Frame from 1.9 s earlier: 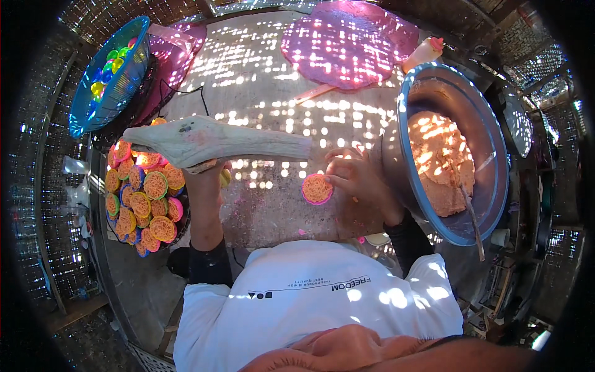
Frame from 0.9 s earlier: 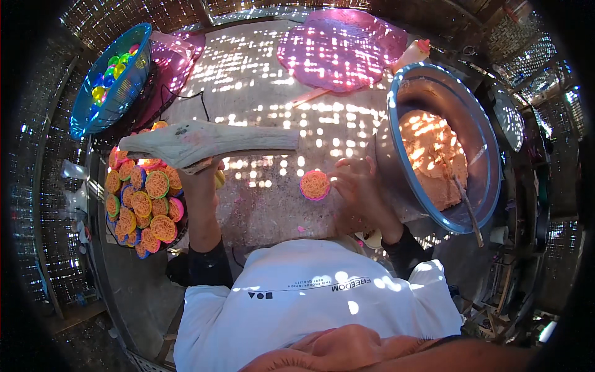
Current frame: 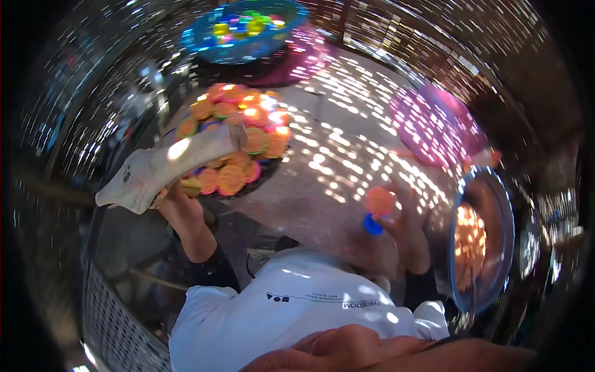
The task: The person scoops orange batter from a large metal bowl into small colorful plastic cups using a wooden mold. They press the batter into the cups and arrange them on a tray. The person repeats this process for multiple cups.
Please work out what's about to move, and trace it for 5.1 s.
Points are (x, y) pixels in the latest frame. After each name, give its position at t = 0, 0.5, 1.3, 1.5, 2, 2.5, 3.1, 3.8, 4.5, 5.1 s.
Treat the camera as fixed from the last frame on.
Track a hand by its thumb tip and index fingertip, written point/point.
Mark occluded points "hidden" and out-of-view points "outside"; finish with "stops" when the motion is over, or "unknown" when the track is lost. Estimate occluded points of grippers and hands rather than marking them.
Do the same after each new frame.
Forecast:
wooden press lever with white plunger: (153, 172) (108, 229) (320, 179) (383, 189) (528, 269) (539, 224) (546, 165) (453, 167) (472, 173) (494, 159)
wooden press mold with brass barrel: (177, 190) (125, 233) (264, 156) (335, 176) (439, 219) (521, 209) (513, 151) (435, 201) (457, 201) (484, 196)
pink plastic cup with orange batter strands: (378, 201) (209, 120) hidden hidden hidden hidden hidden hidden hidden hidden
long wooden batter spatula: (474, 286) (474, 286) (474, 286) (474, 286) (474, 286) (474, 286) (487, 263) (497, 240) (500, 270) (526, 256)
left hand: (175, 168)/(174, 166) (120, 218)/(114, 219) (318, 179)/(328, 166) (344, 173)/(346, 159) (428, 232)/(448, 211) (538, 206)/(544, 171) (522, 170)/(526, 146) (451, 179)/(439, 150) (470, 184)/(465, 160) (486, 201)/(491, 188)
right hand: (375, 217)/(388, 181) (212, 136)/(206, 97) (352, 61)/(345, 68) (404, 119)/(411, 108) (560, 274)/(559, 271) (542, 242)/(539, 237) (480, 253)/(483, 241) (475, 231)/(474, 228) (475, 271)/(471, 268) (522, 252)/(523, 241)

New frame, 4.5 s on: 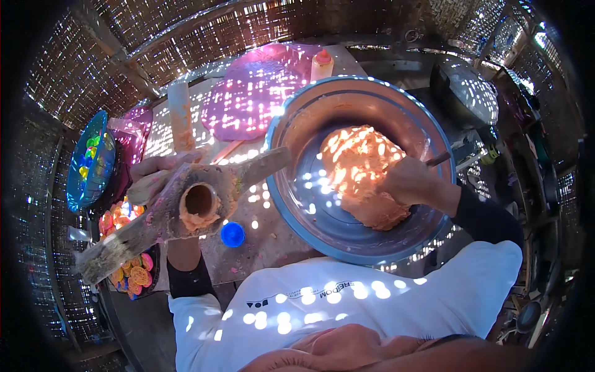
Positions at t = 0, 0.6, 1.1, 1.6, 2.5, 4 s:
wooden press lever with white plunger: (191, 160) (229, 100) (213, 95) (194, 89) (140, 210) (241, 214)
wooden press mold with brass barrel: (195, 203) (265, 142) (206, 122) (223, 113) (86, 221) (224, 216)
long wooden batter spatula: (432, 162) (398, 156) (313, 192) (295, 182) hidden (399, 199)
left hand: (193, 175)/(168, 164) (278, 140)/(261, 126) (226, 112)/(214, 104) (250, 99)/(216, 85) (98, 213)/(79, 176) (228, 245)/(232, 209)
right hand: (397, 189)/(391, 189) (389, 148)/(379, 130) (356, 195)/(346, 172) (330, 187)/(323, 166) (363, 189)/(363, 185) (260, 288)/(256, 252)

